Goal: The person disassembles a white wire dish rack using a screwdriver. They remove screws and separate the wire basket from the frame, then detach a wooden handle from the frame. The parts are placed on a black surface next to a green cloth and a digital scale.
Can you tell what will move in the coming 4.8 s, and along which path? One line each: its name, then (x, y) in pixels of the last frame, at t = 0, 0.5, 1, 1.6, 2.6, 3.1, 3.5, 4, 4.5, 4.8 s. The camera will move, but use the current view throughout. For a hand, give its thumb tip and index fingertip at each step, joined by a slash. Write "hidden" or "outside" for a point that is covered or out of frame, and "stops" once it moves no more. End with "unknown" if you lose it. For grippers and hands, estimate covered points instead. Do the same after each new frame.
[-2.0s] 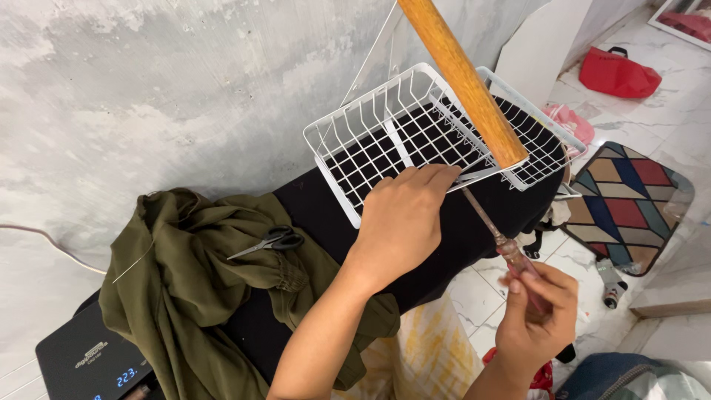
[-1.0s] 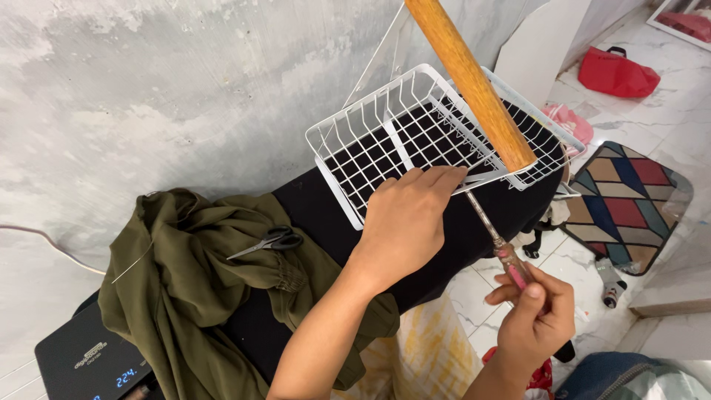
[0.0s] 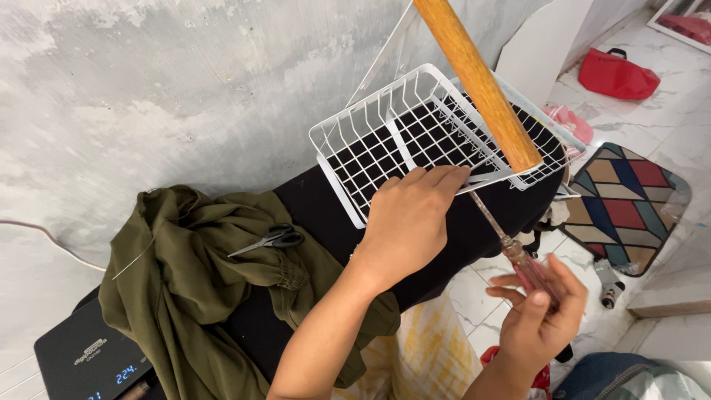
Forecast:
red-handled screwdriver: (512, 249) (508, 251) (512, 252) (509, 249) (480, 247) (442, 259) (450, 256) (423, 229) stops
white wire basket: (401, 141) (402, 142) (402, 142) (400, 141) (382, 135) (383, 132) (383, 133) (385, 132) (383, 134) (382, 138)
white rack frame with wooden handle: (450, 109) (448, 109) (451, 109) (447, 107) (415, 93) (418, 97) (418, 97) (419, 97) (416, 93) (409, 93)
left hand: (430, 211)/(462, 170) (430, 210)/(462, 170) (430, 212)/(462, 170) (429, 209)/(459, 167) (415, 174)/(429, 150) (416, 171)/(434, 146) (416, 172)/(436, 143) (419, 175)/(431, 152) (423, 172)/(436, 136) (425, 165)/(414, 133)
right hand: (540, 290)/(548, 264) (536, 289)/(550, 268) (526, 287)/(548, 271) (531, 284)/(539, 265) (495, 268)/(501, 261) (459, 273)/(454, 260) (473, 266)/(472, 255) (438, 231)/(446, 216) (436, 162)/(433, 140) (435, 162)/(430, 144)

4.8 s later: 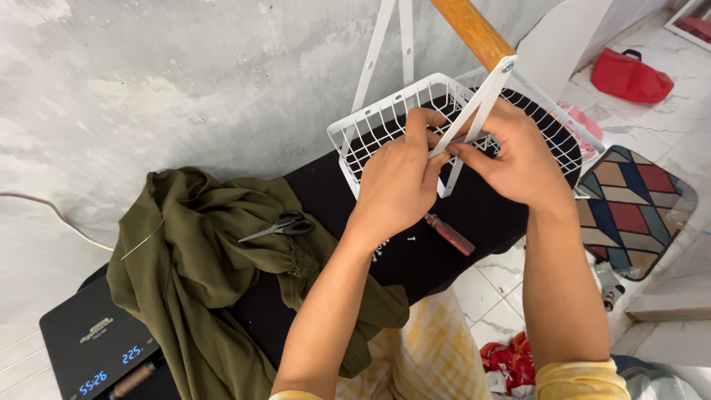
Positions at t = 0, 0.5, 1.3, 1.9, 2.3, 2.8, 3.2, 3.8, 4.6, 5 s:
white wire basket: (402, 127) (405, 136) (413, 175) (421, 177) (427, 155) (541, 121) (533, 122) (525, 122) stops
white rack frame with wooden handle: (435, 80) (430, 84) (428, 100) stops
small silver screw: (411, 238) (411, 238) (411, 238) (411, 238) (411, 238) (411, 238) (411, 238) (411, 238) (395, 248) (387, 253)
small silver nut: hidden hidden hidden hidden (402, 107) (370, 99) (372, 101) (397, 129) hidden hidden
left hand: (445, 156)/(436, 122) (448, 151)/(432, 124) (424, 132)/(435, 146) (437, 158)/(434, 150) (399, 112)/(397, 103) (371, 103)/(368, 94) (373, 105)/(371, 95) (396, 136)/(391, 120) (372, 247)/(376, 241) (374, 231)/(370, 226)
right hand: (453, 154)/(451, 134) (447, 149)/(444, 128) (437, 171)/(437, 141) (457, 165)/(446, 148) (477, 142)/(468, 131) (591, 128)/(591, 115) (540, 149)/(544, 142) (507, 168)/(513, 159) (410, 250)/(411, 238) (396, 253)/(398, 242)

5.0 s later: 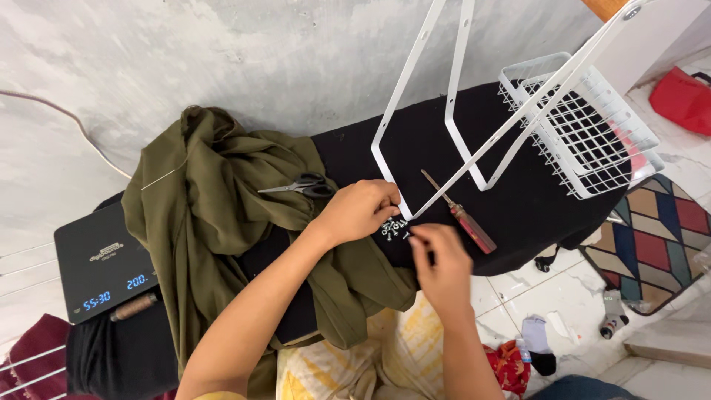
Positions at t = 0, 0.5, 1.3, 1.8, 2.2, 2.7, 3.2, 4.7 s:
red-handled screwdriver: (458, 211) (482, 231) (551, 265) (574, 280) (583, 271) (602, 242) (590, 234) (609, 237)
white rack frame with wooden handle: (484, 87) (484, 87) (479, 57) (453, 64) (458, 95) (452, 103) (447, 109) (444, 107)
left hand: (396, 211)/(393, 205) (405, 178)/(404, 160) (592, 70)/(600, 64) (578, 92)/(572, 91) (591, 128)/(562, 131) (572, 129)/(574, 126) (568, 132)/(572, 108) (563, 140)/(571, 112)
right hand: (414, 237)/(418, 226) (506, 249)/(506, 238) (585, 304)/(562, 280) (614, 329)/(583, 288) (613, 320)/(599, 283) (601, 280)/(622, 256) (590, 274)/(602, 251) (625, 276)/(633, 260)

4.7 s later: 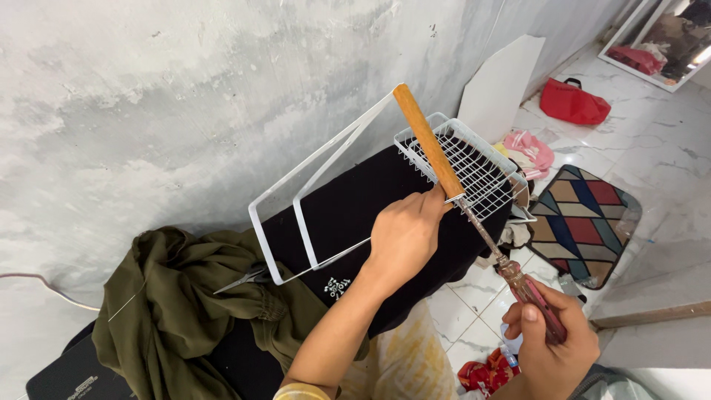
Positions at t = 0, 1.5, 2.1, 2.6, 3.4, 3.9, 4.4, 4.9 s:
red-handled screwdriver: (509, 270) (504, 259) (498, 255) (509, 271) (511, 262) (515, 266) (495, 265) (496, 265)
left hand: (447, 206)/(444, 184) (442, 206)/(462, 166) (434, 208)/(448, 173) (433, 212)/(447, 192) (449, 215)/(467, 179) (444, 218)/(465, 179) (442, 210)/(458, 172) (436, 210)/(453, 170)
right hand: (530, 301)/(534, 283) (505, 278)/(531, 273) (502, 283)/(525, 285) (529, 297)/(535, 292) (529, 287)/(528, 282) (547, 297)/(543, 279) (496, 287)/(501, 282) (504, 285)/(515, 276)

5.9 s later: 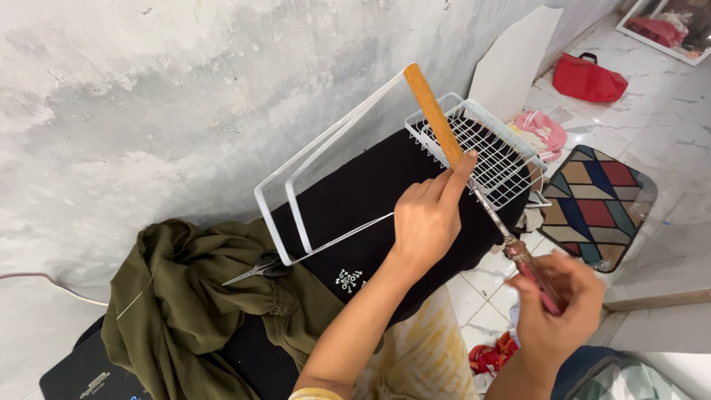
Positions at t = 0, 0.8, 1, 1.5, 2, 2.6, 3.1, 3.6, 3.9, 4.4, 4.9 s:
right hand: (523, 270)/(548, 260) (520, 276)/(550, 262) (563, 279)/(547, 261) (518, 278)/(540, 280) (539, 273)/(548, 267) (536, 276)/(538, 254) (516, 270)/(535, 266) (543, 270)/(544, 262) (517, 271)/(539, 273) (535, 270)/(537, 258) (536, 279)/(544, 249)

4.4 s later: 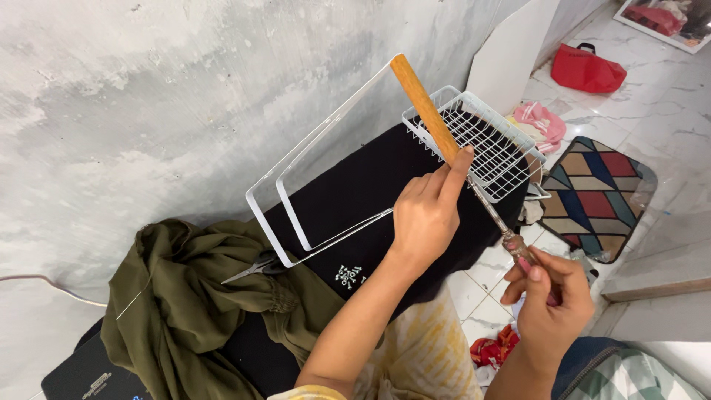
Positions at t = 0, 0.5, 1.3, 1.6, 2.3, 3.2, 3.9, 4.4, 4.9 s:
red-handled screwdriver: (513, 243) (511, 241) (516, 244) (514, 244) (521, 244) (479, 247) (475, 270) (484, 272) (488, 233)
white rack frame with wooden handle: (349, 167) (349, 164) (352, 164) (353, 166) (359, 167) (335, 141) (328, 173) (342, 176) (364, 154)
left hand: (450, 183)/(466, 145) (445, 183)/(463, 143) (451, 185)/(468, 146) (451, 187)/(470, 146) (456, 187)/(475, 149) (411, 164)/(419, 146) (399, 189)/(407, 170) (418, 199)/(426, 179) (439, 178)/(468, 144)
right hand: (533, 265)/(535, 253) (533, 273)/(542, 244) (542, 276)/(544, 250) (528, 268)/(534, 257) (543, 265)/(546, 258) (494, 276)/(506, 272) (491, 301)/(504, 288) (512, 300)/(512, 281) (487, 259)/(501, 247)

